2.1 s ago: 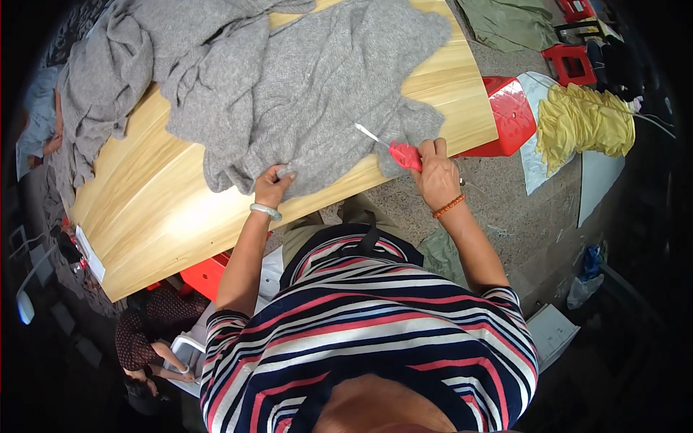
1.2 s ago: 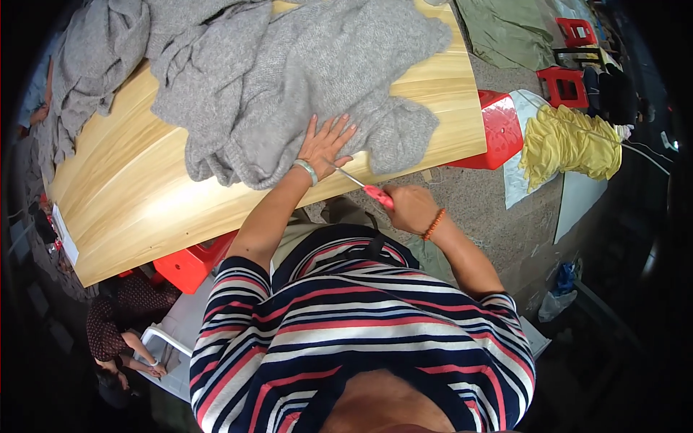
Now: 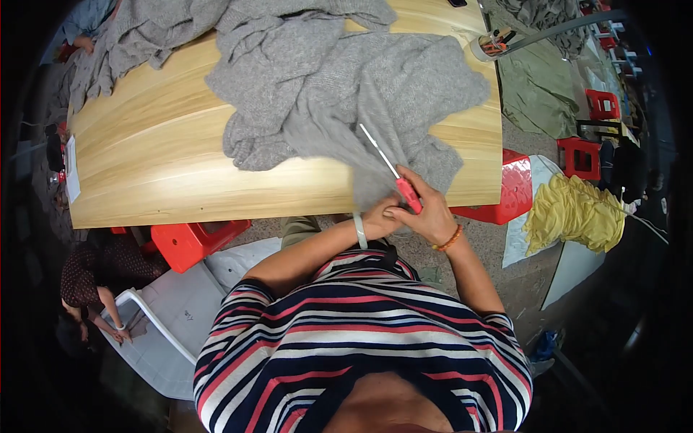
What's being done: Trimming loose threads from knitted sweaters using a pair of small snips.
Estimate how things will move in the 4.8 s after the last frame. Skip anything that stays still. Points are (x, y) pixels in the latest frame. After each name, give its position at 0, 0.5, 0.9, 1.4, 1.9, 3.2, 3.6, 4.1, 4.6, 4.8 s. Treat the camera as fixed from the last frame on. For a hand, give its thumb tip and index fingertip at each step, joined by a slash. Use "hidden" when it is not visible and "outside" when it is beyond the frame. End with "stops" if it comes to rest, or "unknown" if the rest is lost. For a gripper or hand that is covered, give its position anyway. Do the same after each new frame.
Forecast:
red-handled tool with long metal tip: (406, 191) (473, 211) (507, 225) (561, 90) (423, 202) (425, 184) (426, 204) (421, 225) (443, 219) (444, 222)
grey knitted sweater: (379, 108) (397, 118) (411, 117) (427, 134) (403, 124) (403, 126) (397, 126) (393, 126) (407, 119) (400, 123)
left hand: (397, 215)/(402, 204) (345, 144)/(323, 118) (358, 148)/(378, 125) (389, 152)/(399, 149) (362, 146)/(360, 144) (371, 115)/(370, 114) (355, 158)/(348, 145) (366, 174)/(359, 159) (387, 165)/(389, 159) (420, 108)/(415, 82)
right hand: (395, 211)/(404, 174) (460, 227)/(463, 204) (489, 236)/(494, 215) (544, 103)/(555, 76) (424, 213)/(426, 194) (427, 199)/(431, 181) (428, 215)/(432, 199) (427, 234)/(432, 222) (441, 231)/(445, 216) (445, 234)/(449, 216)

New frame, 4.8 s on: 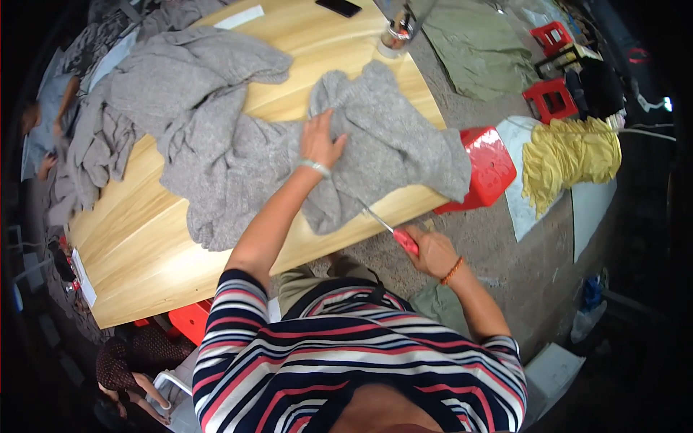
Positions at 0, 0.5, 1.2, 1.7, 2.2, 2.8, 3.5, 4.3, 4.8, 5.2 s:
red-handled tool with long metal tip: (403, 239) (386, 218) outside (273, 134) (386, 164) (462, 167) (375, 226) (336, 221) (355, 234) (355, 234)
grey knitted sweater: (352, 152) (377, 133) (286, 7) (236, 69) stops
grey knitted sweater: (206, 157) (206, 157) (206, 157) (215, 168) (271, 166) (273, 141) (295, 160) stops
left hand: (345, 138)/(330, 116) (425, 110)/(432, 104) unknown
right hand: (408, 251)/(407, 232) (386, 231)/(385, 206) outside (267, 149)/(272, 126) (387, 175)/(387, 156) (455, 178)/(451, 159) (376, 233)/(372, 213) (342, 228)/(337, 212) (360, 242)/(358, 225) (361, 241)/(356, 227)

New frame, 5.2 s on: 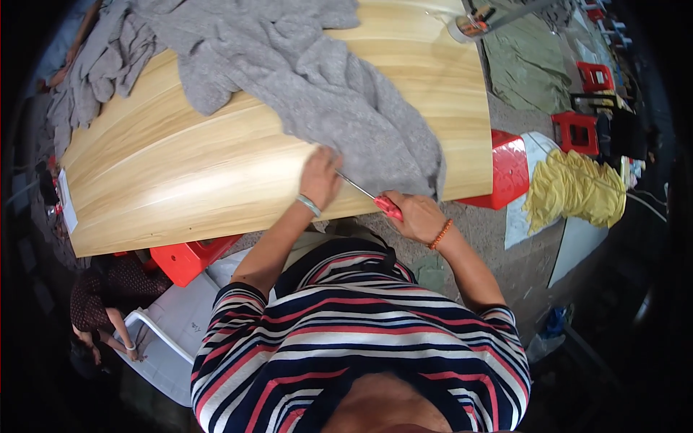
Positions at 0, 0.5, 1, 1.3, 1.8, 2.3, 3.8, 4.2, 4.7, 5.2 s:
red-handled tool with long metal tip: (386, 206) (383, 174) (369, 130) (330, 123) (329, 144) (341, 118) (443, 103) (556, 177) (461, 97) (458, 76)
grey knitted sweater: (330, 108) (306, 95) (281, 78) (259, 82) (253, 109) (291, 101) (337, 154) (368, 137) (375, 151) (374, 135)
left hand: (341, 179)/(343, 157) (231, 69)/(203, 68) (325, 126)/(326, 121) (320, 140)/(319, 135) (307, 135)/(295, 120) (287, 128)/(267, 111) (314, 120)/(300, 88) (164, 20)/(164, 0) (322, 133)/(319, 112) (332, 150)/(329, 137)
right hand: (391, 214)/(388, 199) (383, 182)/(378, 161) (351, 143)/(354, 121) (324, 140)/(312, 115) (319, 151)/(316, 138) (338, 136)/(337, 113) (392, 144)/(389, 90) (508, 193)/(517, 136) (443, 107)/(445, 90) (441, 84)/(442, 69)

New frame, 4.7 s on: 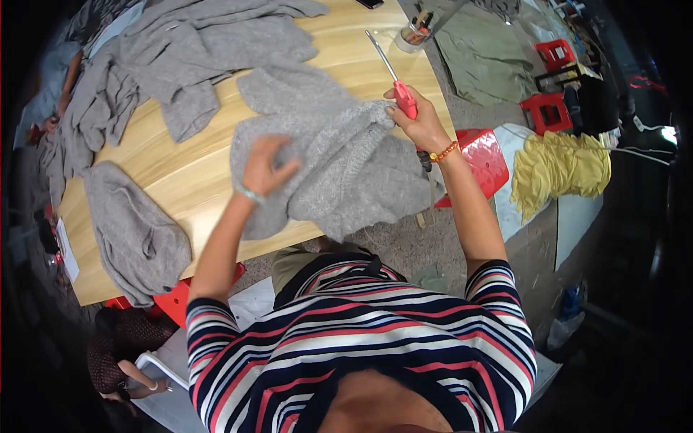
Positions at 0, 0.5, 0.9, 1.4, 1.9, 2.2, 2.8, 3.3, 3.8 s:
red-handled tool with long metal tip: (403, 96) (400, 80) (381, 114) (410, 164) (363, 171) (409, 185) (384, 185) (422, 204) (415, 179)
grey knitted sweater: (330, 157) (333, 148) (332, 156) (319, 154) (319, 158) (319, 158) (323, 164) (313, 164) (264, 98)
left hand: (291, 157)/(285, 138) (303, 172)/(300, 161) (270, 164)/(270, 152) (365, 168)/(371, 145) (368, 168)/(375, 147) (365, 164)/(370, 142) (333, 166)/(333, 145) (339, 215)/(351, 180) (237, 46)/(225, 23)
right hand: (388, 109)/(388, 95) (386, 91)/(385, 78) (383, 124)/(379, 109) (413, 168)/(413, 158) (370, 176)/(369, 167) (412, 190)/(413, 180) (389, 195)/(388, 181) (418, 211)/(419, 192) (408, 187)/(410, 169)

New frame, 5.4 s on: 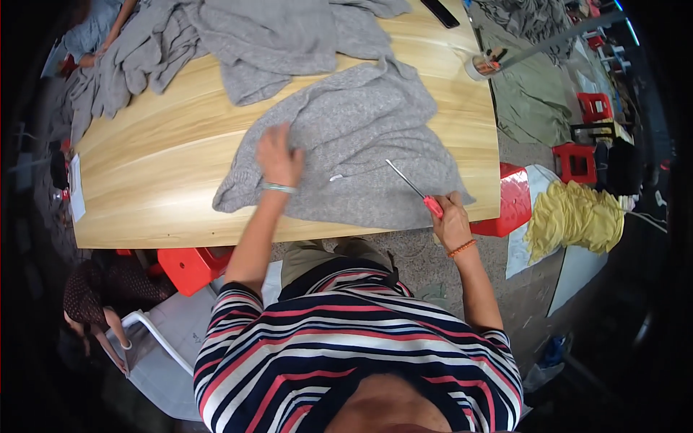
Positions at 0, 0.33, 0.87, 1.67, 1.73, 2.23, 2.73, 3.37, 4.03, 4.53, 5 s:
red-handled tool with long metal tip: (432, 205) (420, 216) (345, 227) (354, 222) (360, 220) (365, 203) (394, 202) (406, 221) (414, 176) (427, 169) (434, 134)
grey knitted sweater: (352, 152) (355, 148) (370, 154) (362, 159) (361, 158) (367, 159) (331, 151) (329, 152) (339, 127) (333, 139) (330, 131)
left hand: (310, 149)/(301, 128) (265, 157)/(268, 150) (292, 163)/(297, 161) (292, 174)/(295, 174) (289, 184)/(293, 182) (318, 119)/(307, 105) (245, 40)/(239, 36) (241, 199)/(248, 184) (257, 160)/(248, 150) (254, 156)/(260, 145) (273, 108)/(270, 106)
right hand: (435, 211)/(434, 198) (427, 220)/(423, 204) (356, 241)/(358, 233) (361, 234)/(360, 219) (365, 230)/(365, 215) (369, 212)/(374, 206) (390, 211)/(400, 202) (412, 226)/(409, 210) (414, 183)/(418, 165) (432, 180)/(429, 157) (437, 137)/(438, 121)

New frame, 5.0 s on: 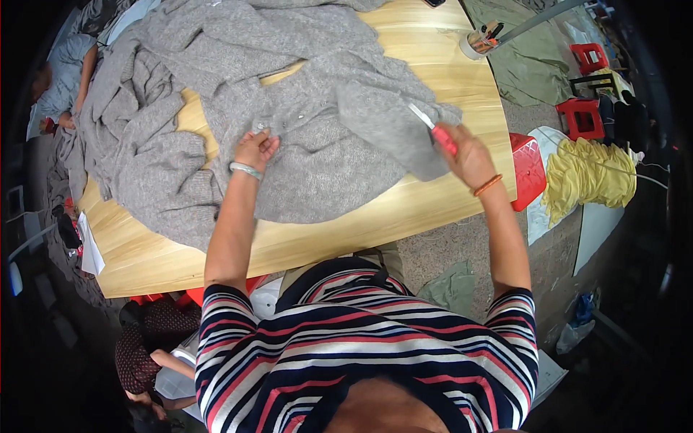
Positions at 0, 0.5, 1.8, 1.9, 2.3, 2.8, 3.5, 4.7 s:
red-handled tool with long metal tip: (442, 137) (342, 158) (392, 157) (368, 155) (375, 159) (389, 161) (409, 170) (383, 129)
grey knitted sweater: (330, 135) (339, 136) (343, 136) (344, 138) (342, 139) (346, 140) (340, 135) (173, 48)
left hand: (267, 132)/(263, 130) (270, 128)/(265, 121) (292, 122)/(285, 127) (296, 121)/(289, 125) (311, 121)/(304, 122) (324, 124)/(322, 124) (333, 147)/(325, 144) unknown
right hand: (446, 141)/(444, 123) (349, 166)/(352, 155) (397, 160)/(396, 144) (375, 162)/(376, 148) (379, 166)/(380, 152) (390, 171)/(393, 157) (408, 182)/(408, 167) (378, 140)/(377, 125)

